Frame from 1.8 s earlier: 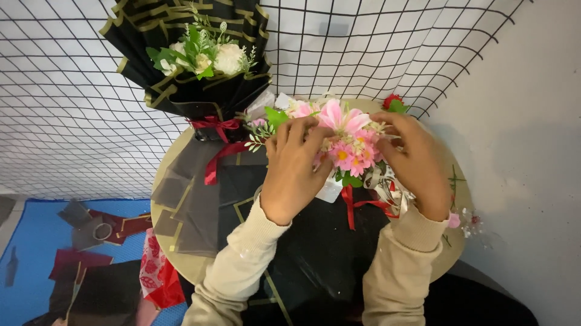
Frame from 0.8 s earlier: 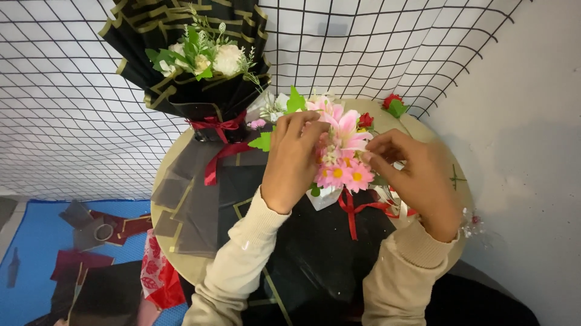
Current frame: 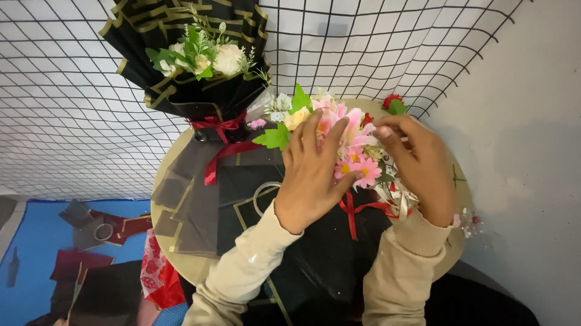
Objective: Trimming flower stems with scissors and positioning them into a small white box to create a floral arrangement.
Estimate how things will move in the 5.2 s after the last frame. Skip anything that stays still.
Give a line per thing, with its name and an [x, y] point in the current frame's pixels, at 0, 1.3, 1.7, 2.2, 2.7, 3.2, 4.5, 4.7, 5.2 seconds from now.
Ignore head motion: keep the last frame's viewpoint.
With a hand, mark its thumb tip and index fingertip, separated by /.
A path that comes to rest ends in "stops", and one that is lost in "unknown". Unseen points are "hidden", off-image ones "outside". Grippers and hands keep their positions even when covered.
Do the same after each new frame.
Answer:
left hand: [363, 174]/[345, 118] [359, 175]/[357, 139] [336, 173]/[343, 153] [310, 142]/[317, 147] [292, 132]/[301, 137] [286, 135]/[296, 138] [289, 142]/[301, 141] [289, 143]/[302, 142] [331, 162]/[333, 148]
right hand: [379, 124]/[371, 123] [382, 140]/[371, 117] [364, 141]/[361, 133] [361, 154]/[356, 146] [381, 136]/[374, 124] [365, 137]/[362, 125] [380, 134]/[378, 126] [379, 138]/[379, 127] [379, 140]/[377, 130]

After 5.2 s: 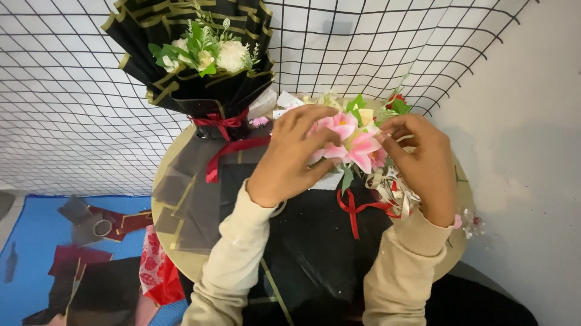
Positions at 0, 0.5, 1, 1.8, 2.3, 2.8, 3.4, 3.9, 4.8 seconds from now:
left hand: [335, 160]/[337, 146] [330, 156]/[330, 141] [322, 143]/[323, 141] [326, 144]/[329, 140] [326, 144]/[330, 140] [324, 145]/[326, 140] stops
right hand: [383, 138]/[381, 128] [368, 142]/[368, 133] [363, 142]/[365, 139] [363, 147]/[364, 142] [358, 138]/[363, 140] [363, 142]/[359, 139] [359, 143]/[355, 142] [356, 141]/[360, 144] [364, 141]/[361, 138]

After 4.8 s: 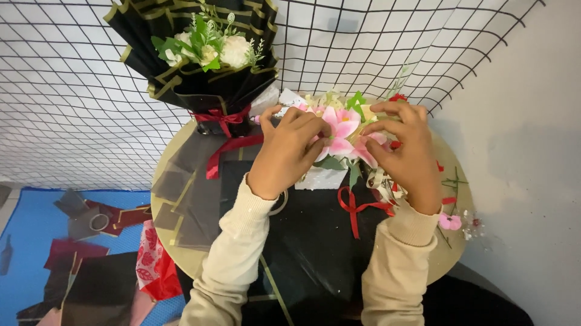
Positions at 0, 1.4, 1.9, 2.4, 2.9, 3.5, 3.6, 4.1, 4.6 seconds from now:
right hand: [367, 140]/[364, 137] [365, 136]/[368, 139] [365, 134]/[367, 134] [367, 132]/[367, 134] [381, 126]/[382, 125] [375, 138]/[374, 133] [373, 139]/[372, 134] [369, 139]/[371, 134] [369, 138]/[370, 139]

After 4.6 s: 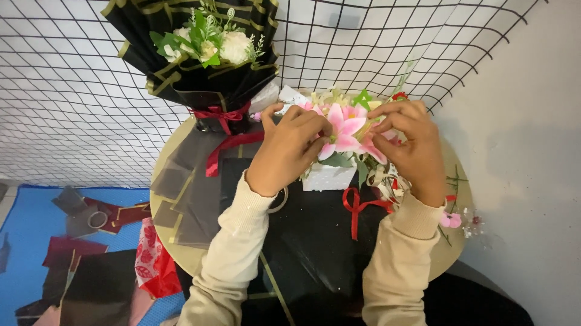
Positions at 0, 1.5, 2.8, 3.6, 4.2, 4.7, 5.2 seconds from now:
left hand: [324, 141]/[327, 139] [316, 130]/[320, 125] [318, 132]/[324, 124] [335, 146]/[336, 135] [331, 141]/[334, 134] [326, 142]/[332, 135] [327, 134]/[330, 130]
right hand: [370, 135]/[371, 136] [386, 160]/[380, 164] [378, 137]/[370, 127] [363, 135]/[359, 129] [353, 138]/[349, 135] [351, 143]/[349, 140] [354, 144]/[351, 138]

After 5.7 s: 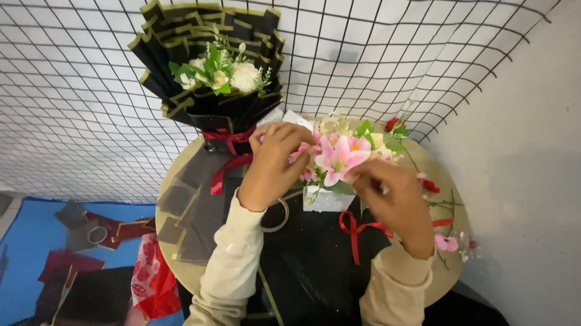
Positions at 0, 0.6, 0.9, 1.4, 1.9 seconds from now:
left hand: [308, 154]/[315, 145] [308, 156]/[323, 155] [309, 160]/[327, 143] [318, 173]/[330, 147] [326, 173]/[334, 149]
right hand: [350, 179]/[345, 176] [340, 208]/[326, 171] [344, 200]/[335, 152] [351, 182]/[336, 162] [344, 164]/[332, 159]

